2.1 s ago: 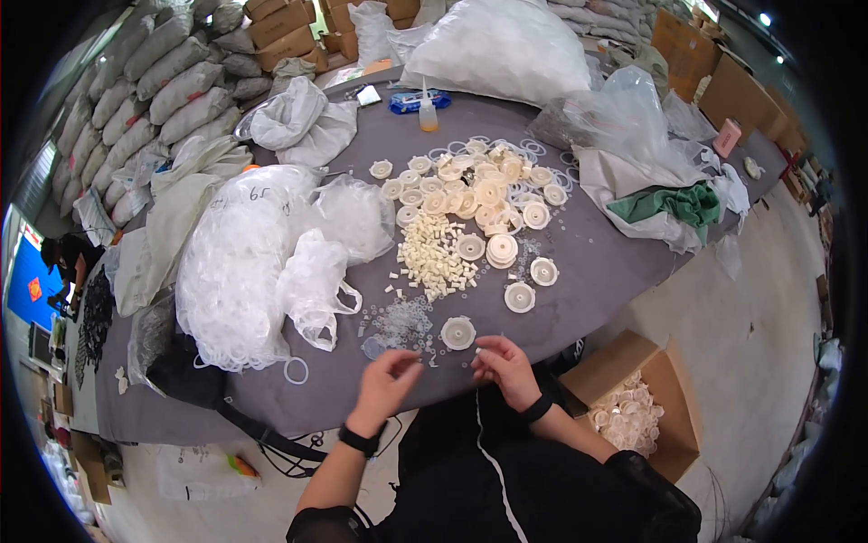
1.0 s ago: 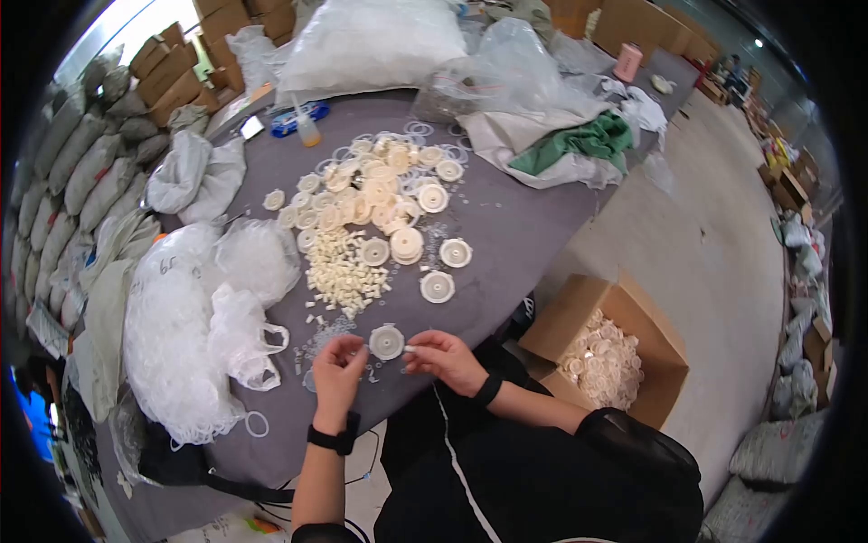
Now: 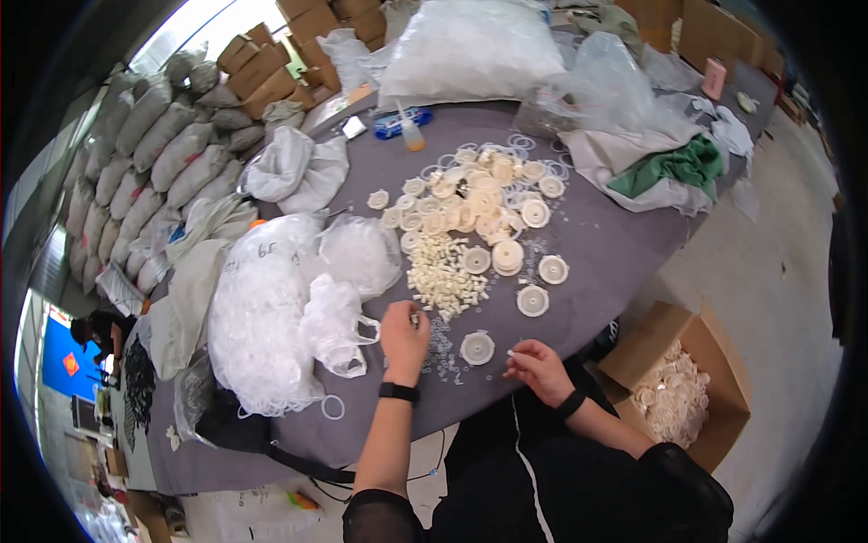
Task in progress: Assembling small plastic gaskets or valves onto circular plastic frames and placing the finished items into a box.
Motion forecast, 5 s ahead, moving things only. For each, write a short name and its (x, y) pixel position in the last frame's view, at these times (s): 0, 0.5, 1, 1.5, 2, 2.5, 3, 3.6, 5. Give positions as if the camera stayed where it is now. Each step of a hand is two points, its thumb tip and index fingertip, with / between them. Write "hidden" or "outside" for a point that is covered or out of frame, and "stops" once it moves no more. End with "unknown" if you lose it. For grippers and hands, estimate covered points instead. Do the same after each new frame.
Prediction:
cream round plastic lid: (507, 255) (507, 255) (507, 255) (507, 255) (507, 255) (505, 258) (499, 291) (509, 333) (508, 360)
small cream plastic valve peg: (511, 353) (501, 362) (479, 337) (479, 351) (515, 328) (525, 324) (539, 320) (504, 342) (507, 361)
left hand: (421, 314)/(415, 310) (493, 369)/(495, 361) (460, 342)/(460, 334) (469, 351)/(470, 341) (496, 314)/(493, 292) (494, 275)/(497, 252) (487, 302)/(490, 289) (498, 350)/(481, 314) (491, 371)/(479, 346)
right hand: (517, 354)/(514, 351) (512, 360)/(504, 357) (491, 336)/(483, 332) (487, 350)/(477, 346) (527, 330)/(516, 322) (533, 328)/(527, 322) (546, 325)/(539, 317) (515, 348)/(507, 338) (514, 369)/(508, 346)

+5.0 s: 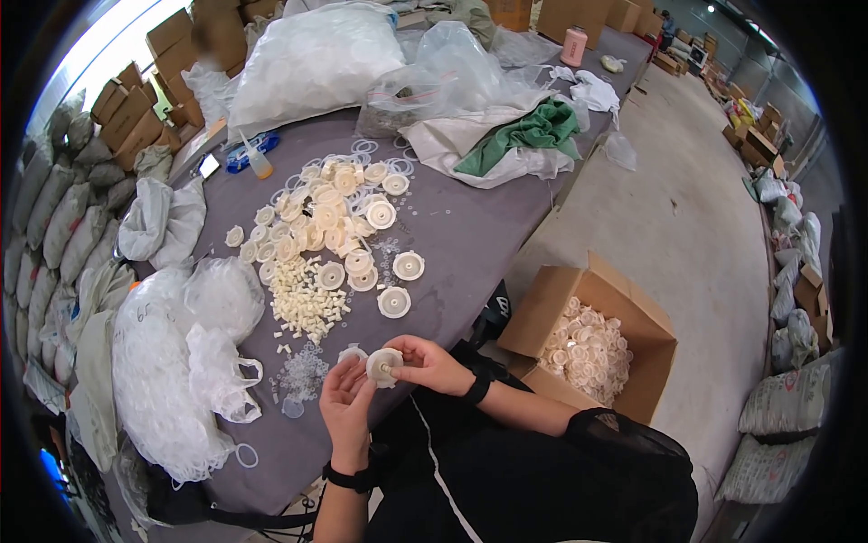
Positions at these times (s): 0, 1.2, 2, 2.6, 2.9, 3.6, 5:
cream round plastic lid: (385, 367) (380, 362) (388, 367) (398, 376) (390, 371) (383, 366) (400, 381)
left hand: (371, 382)/(354, 359) (372, 381)/(360, 366) (375, 384)/(364, 369) (385, 390)/(379, 375) (370, 382)/(365, 375) (372, 382)/(364, 373) (388, 393)/(383, 381)
right hand: (394, 374)/(383, 353) (394, 375)/(385, 367) (397, 368)/(394, 348) (401, 382)/(392, 364) (390, 375)/(384, 358) (401, 376)/(389, 357) (402, 386)/(391, 372)

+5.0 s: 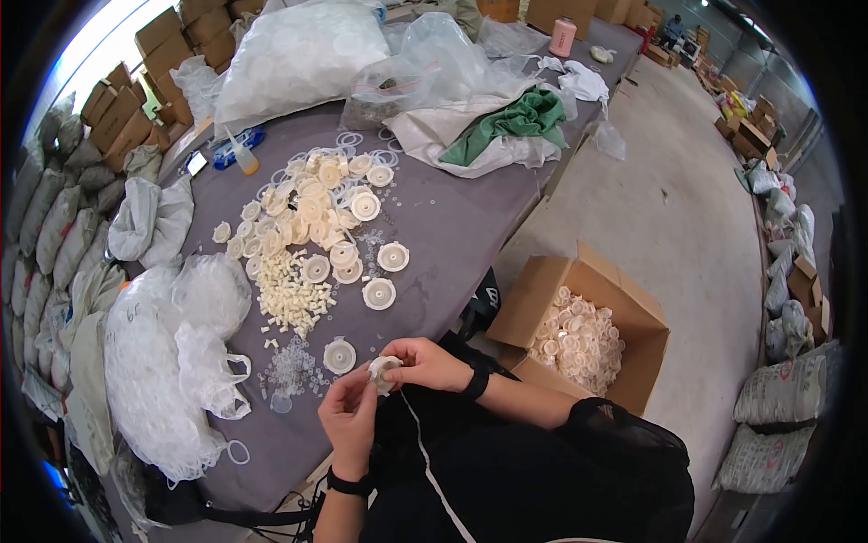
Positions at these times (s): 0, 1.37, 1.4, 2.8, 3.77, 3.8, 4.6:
cream round plastic lid: (385, 373) (376, 386) (377, 387) (388, 394) (397, 412) stops
left hand: (373, 385)/(368, 374) (350, 373)/(349, 362) (354, 376)/(351, 363) (361, 396)/(350, 392) (376, 412)/(381, 403) (375, 413)/(381, 403) (399, 430)/(389, 415)
right hand: (387, 378)/(376, 364) (385, 387)/(380, 374) (386, 389)/(381, 375) (392, 398)/(384, 379) (406, 412)/(396, 400) stops

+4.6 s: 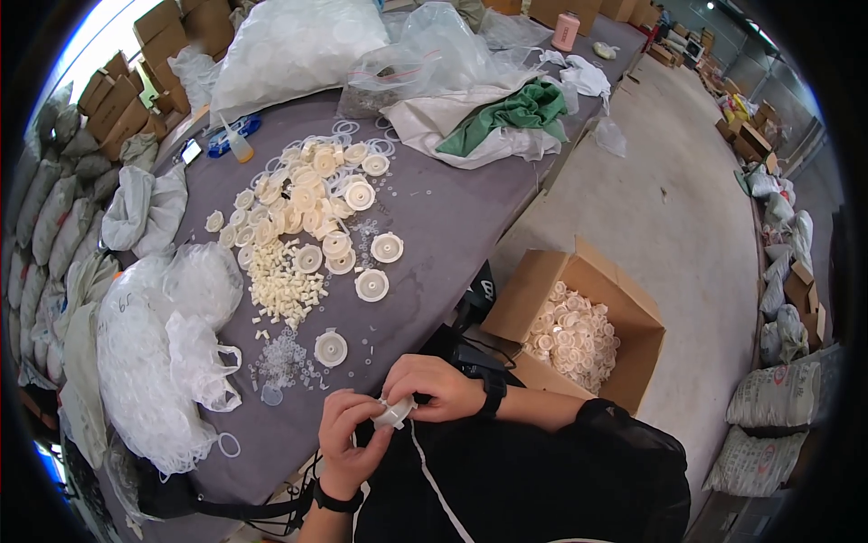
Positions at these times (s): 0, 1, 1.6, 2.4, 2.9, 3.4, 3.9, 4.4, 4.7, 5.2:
cream round plastic lid: (393, 413) (365, 305) (377, 295) (342, 310) (424, 295) (477, 302) hidden hidden hidden hidden
cream round plastic lid: (330, 349) (325, 343) (322, 332) (454, 308) (428, 291) (469, 294) hidden hidden hidden hidden
cream round plastic lid: (372, 285) (372, 285) (372, 285) (367, 281) (445, 285) (498, 295) hidden hidden hidden hidden
cream round plastic lid: (387, 247) (387, 247) (387, 247) (387, 247) (387, 247) (387, 241) (394, 261) (530, 302) hidden hidden
cream round plastic lid: (336, 244) (336, 244) (336, 244) (336, 244) (336, 244) (336, 244) (336, 244) (336, 244) (338, 250) (340, 291)
cream round plastic lid: (340, 261) (340, 261) (340, 261) (340, 261) (340, 261) (340, 261) (340, 261) (340, 261) (344, 268) (346, 313)
left hand: (390, 426)/(380, 411) (334, 358)/(321, 341) (300, 339)/(308, 334) (353, 278)/(345, 286) (423, 319)/(424, 303) (410, 274)/(409, 252) (392, 266)/(392, 261) (365, 289)/(363, 281) (340, 285)/(338, 278) (340, 348)/(336, 338)
right hand: (401, 413)/(392, 399) (366, 305)/(368, 292) (380, 284)/(374, 277) (457, 291)/(441, 295) (435, 285)/(404, 294) (499, 283)/(477, 279) (554, 312)/(536, 309) (543, 302)/(533, 298) (566, 322)/(552, 323) (396, 292)/(387, 284)

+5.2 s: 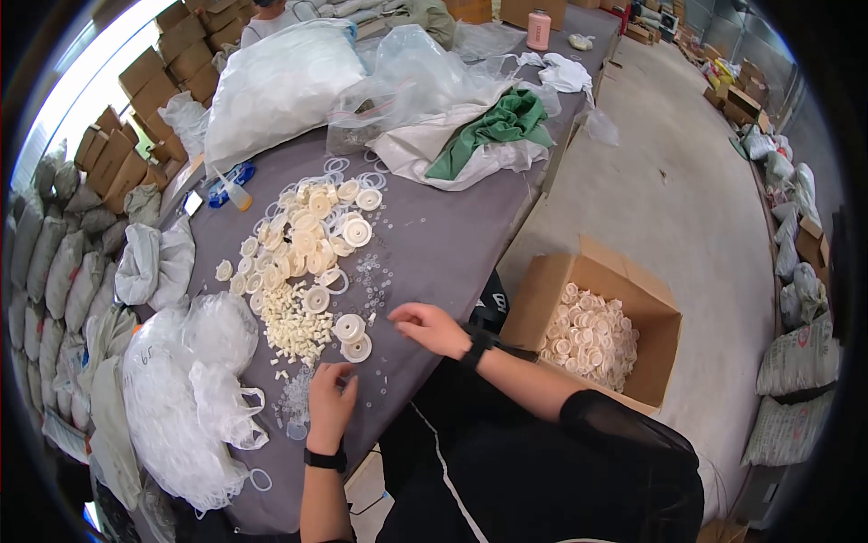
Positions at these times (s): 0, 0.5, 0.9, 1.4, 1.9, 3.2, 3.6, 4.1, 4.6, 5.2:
cream round plastic lid: (349, 327) (349, 327) (349, 327) (349, 327) (349, 327) (346, 317) (349, 356) (340, 349) stops
cream round plastic lid: (357, 348) (357, 348) (357, 348) (357, 348) (357, 348) hidden (350, 365) (338, 361) stops
small cream plastic valve peg: (372, 319) (368, 313) (372, 305) (382, 350) (385, 350) (392, 341) (380, 343) hidden hidden hidden
left hand: (355, 382)/(350, 372) (311, 430)/(308, 426) (309, 389)/(304, 384) (306, 374)/(303, 370) (311, 382)/(311, 378) (361, 323)/(353, 318) (340, 337)/(340, 334) (378, 343)/(376, 335) (367, 342)/(372, 338) (372, 340)/(385, 354)
right hand: (402, 322)/(393, 316) (374, 319)/(375, 313) (378, 310)/(379, 308) (385, 345)/(384, 345) (389, 345)/(387, 345) (398, 336)/(393, 336) (390, 340)/(379, 337) (385, 341)/(382, 338) (381, 335)/(380, 337) (399, 323)/(400, 320)

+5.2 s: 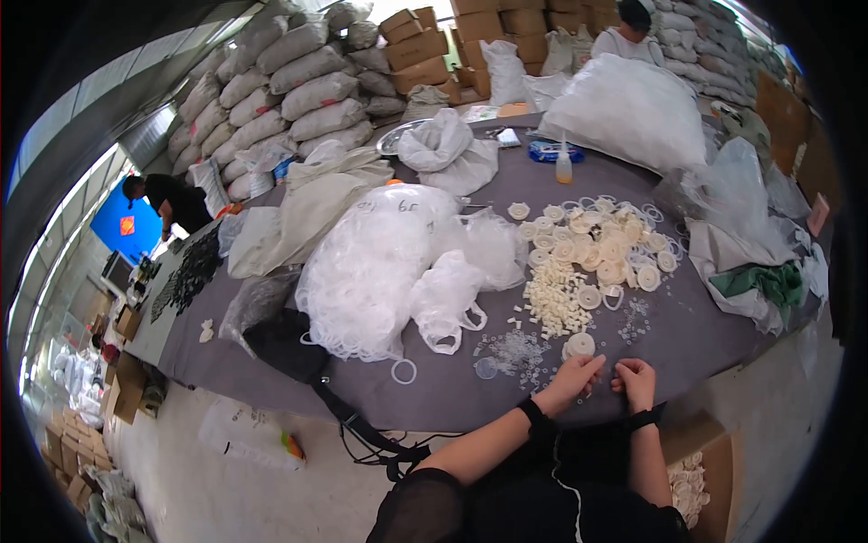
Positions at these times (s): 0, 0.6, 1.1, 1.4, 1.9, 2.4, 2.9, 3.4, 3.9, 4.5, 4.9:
cream round plastic lid: (580, 345) (580, 345) (580, 345) (580, 345) (580, 345) (580, 345) (579, 344) (602, 359) (595, 362) (596, 375) (605, 382)
left hand: (602, 358)/(599, 375) (591, 358)/(597, 365) (589, 365)/(595, 369) (587, 368)/(590, 377) (587, 365)/(588, 370) (586, 366)/(587, 375) (571, 352)/(577, 329) (587, 366)/(594, 357) (581, 366)/(584, 355) (583, 381)/(587, 368) (594, 379)/(600, 372)
right hand: (619, 364)/(619, 363) (613, 370)/(609, 366) (606, 376)/(600, 370) (599, 379)/(592, 372) (599, 380)/(593, 371) (599, 381)/(596, 375) (606, 377)/(603, 371) (604, 372)/(600, 364) (603, 377)/(600, 370) (598, 380)/(605, 364) (605, 384)/(607, 372)

